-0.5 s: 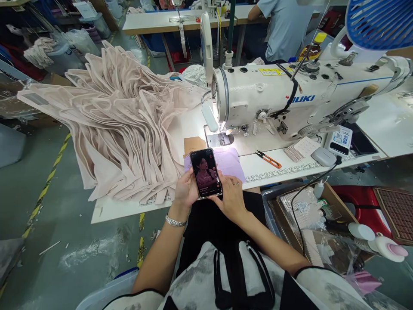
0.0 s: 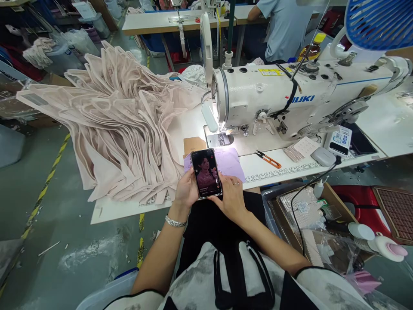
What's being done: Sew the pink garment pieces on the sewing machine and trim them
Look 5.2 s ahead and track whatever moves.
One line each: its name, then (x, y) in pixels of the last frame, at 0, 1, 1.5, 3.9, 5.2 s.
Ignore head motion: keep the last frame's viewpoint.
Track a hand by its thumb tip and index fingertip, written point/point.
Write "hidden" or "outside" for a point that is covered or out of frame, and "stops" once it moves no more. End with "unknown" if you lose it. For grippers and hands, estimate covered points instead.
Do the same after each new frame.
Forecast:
black smartphone: (206, 173) (206, 172) (265, 142) (269, 135) (269, 135)
left hand: (196, 165)/(204, 162) (198, 165)/(205, 161) (205, 166)/(214, 164) outside (217, 138)/(212, 140)
right hand: (207, 193)/(216, 172) (199, 190)/(222, 162) (256, 155)/(278, 139) (238, 178)/(234, 178) (228, 162)/(229, 164)

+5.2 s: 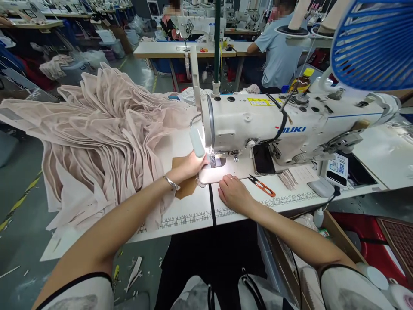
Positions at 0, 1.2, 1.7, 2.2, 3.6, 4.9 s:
bundle of pink garment pieces: (103, 146) (103, 146) (103, 146) (115, 153) (97, 173) (126, 155)
right hand: (218, 186)/(220, 188) (217, 185)/(218, 186) (221, 184)/(222, 188) (157, 181)/(160, 176) (190, 193)/(180, 189) (171, 294)/(168, 289)

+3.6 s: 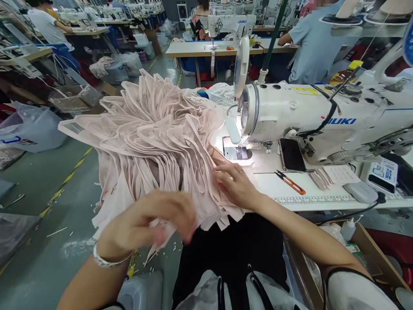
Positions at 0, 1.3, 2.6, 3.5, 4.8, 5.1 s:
bundle of pink garment pieces: (158, 146) (166, 135) stops
pink garment piece: hidden (226, 165) (229, 166) (220, 160) (217, 158) (220, 165)
small pale pink label: hidden hidden hidden hidden (340, 174) (259, 170)
left hand: (181, 212)/(180, 214) (214, 195)/(206, 199) (186, 203)/(201, 200) (230, 170)/(240, 165) (232, 168)/(240, 164) (233, 174)/(243, 168)
right hand: (220, 179)/(211, 174) (205, 262)/(201, 258) (249, 180)/(254, 187) (252, 183)/(247, 182) (339, 172)/(334, 177) (265, 163)/(263, 166)

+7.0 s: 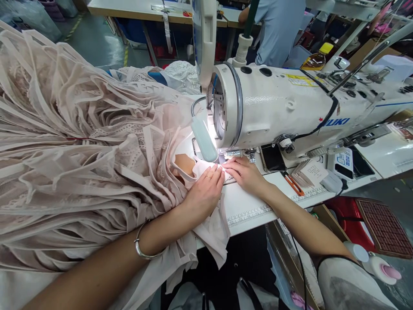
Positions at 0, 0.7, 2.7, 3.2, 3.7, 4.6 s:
pink garment piece: (201, 171) (200, 178) (195, 158) (193, 152) (192, 150) (193, 160)
left hand: (214, 184)/(223, 173) (219, 183)/(225, 173) (208, 152)/(205, 152) (208, 151)/(206, 151) unknown
right hand: (227, 168)/(221, 168) (232, 170)/(218, 163) (237, 167)/(217, 160) (235, 167)/(217, 159) (235, 166)/(218, 160) (225, 171)/(218, 168)

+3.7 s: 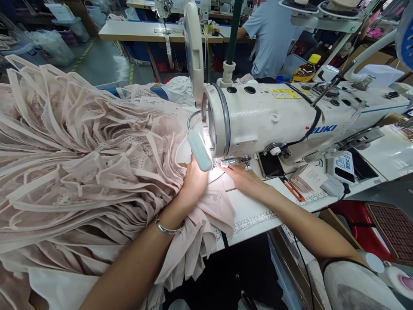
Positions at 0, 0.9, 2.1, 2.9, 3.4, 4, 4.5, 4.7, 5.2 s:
pink garment piece: (191, 158) (192, 169) (194, 170) (194, 167) (193, 167) (191, 164) (191, 162) (191, 161) (189, 155)
right hand: (233, 172)/(217, 167) (224, 178)/(217, 176) (232, 177)/(221, 180) (230, 179)/(219, 183) (231, 178)/(218, 180) (233, 177)/(215, 173) (231, 175)/(217, 169) stops

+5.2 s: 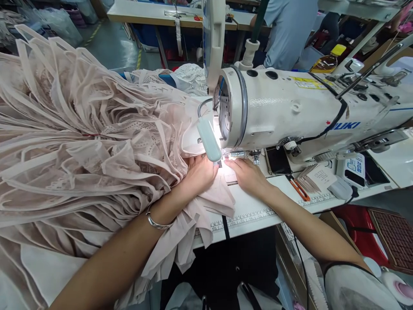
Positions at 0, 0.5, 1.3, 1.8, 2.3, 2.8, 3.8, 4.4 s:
pink garment piece: (216, 196) (216, 196) (216, 196) (216, 196) (205, 185) (207, 183) (193, 178) (200, 174)
small pale pink label: hidden hidden hidden hidden hidden hidden (244, 184) (231, 170)
left hand: (215, 163)/(214, 158) (215, 163)/(214, 156) (214, 164)/(211, 155) (214, 165)/(211, 154) (225, 207)/(217, 202) (215, 211)/(224, 212) (203, 174)/(217, 168) (214, 185)/(225, 179)
right hand: (239, 170)/(224, 163) (241, 170)/(223, 162) (239, 167)/(223, 160) (235, 166)/(224, 163) (230, 170)/(226, 172) (244, 189)/(236, 179) (256, 176)/(245, 172) (240, 165)/(248, 161)

